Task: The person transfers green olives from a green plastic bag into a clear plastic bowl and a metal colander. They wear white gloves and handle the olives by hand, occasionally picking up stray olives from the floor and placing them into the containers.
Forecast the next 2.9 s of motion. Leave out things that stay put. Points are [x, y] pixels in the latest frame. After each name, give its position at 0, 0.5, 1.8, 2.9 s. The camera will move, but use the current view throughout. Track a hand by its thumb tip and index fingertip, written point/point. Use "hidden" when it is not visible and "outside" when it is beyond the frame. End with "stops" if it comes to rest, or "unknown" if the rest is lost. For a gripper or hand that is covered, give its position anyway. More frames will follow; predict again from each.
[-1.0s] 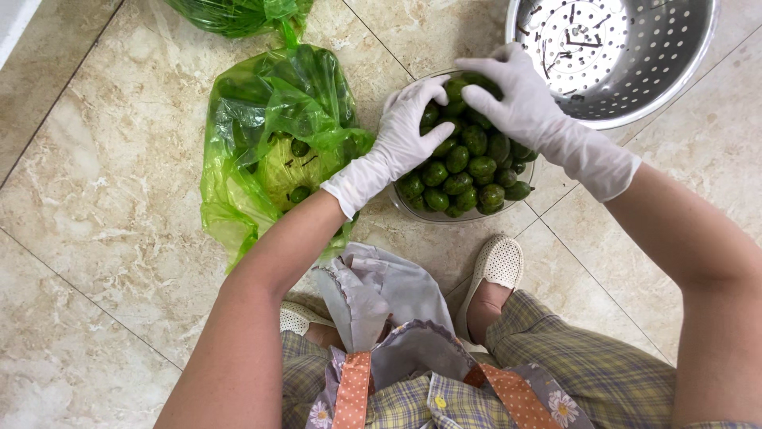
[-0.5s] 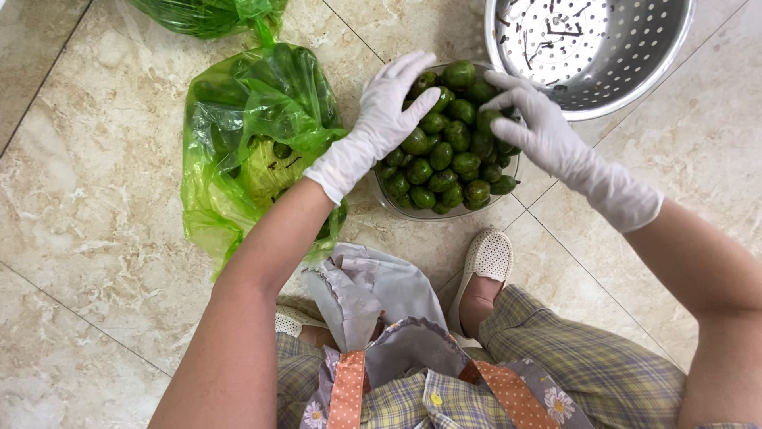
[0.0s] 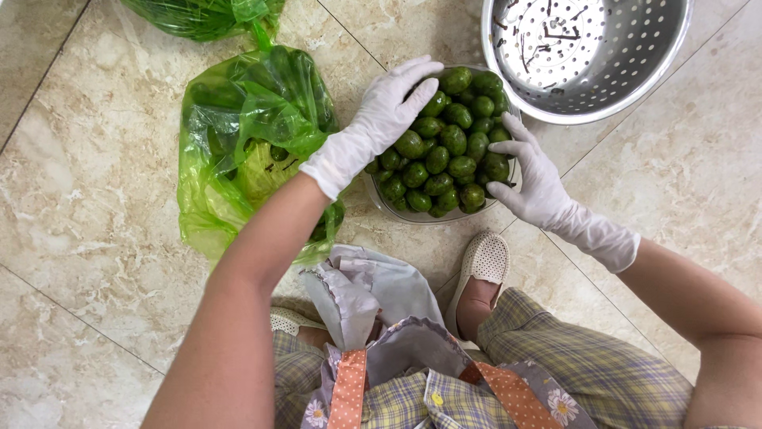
left hand: [433, 84]/[437, 67] [406, 115]/[389, 81] [393, 196]/[376, 165] [363, 184]/[361, 160]
right hand: [491, 186]/[496, 144] [500, 132]/[516, 78] [521, 95]/[517, 74] [530, 115]/[506, 137]

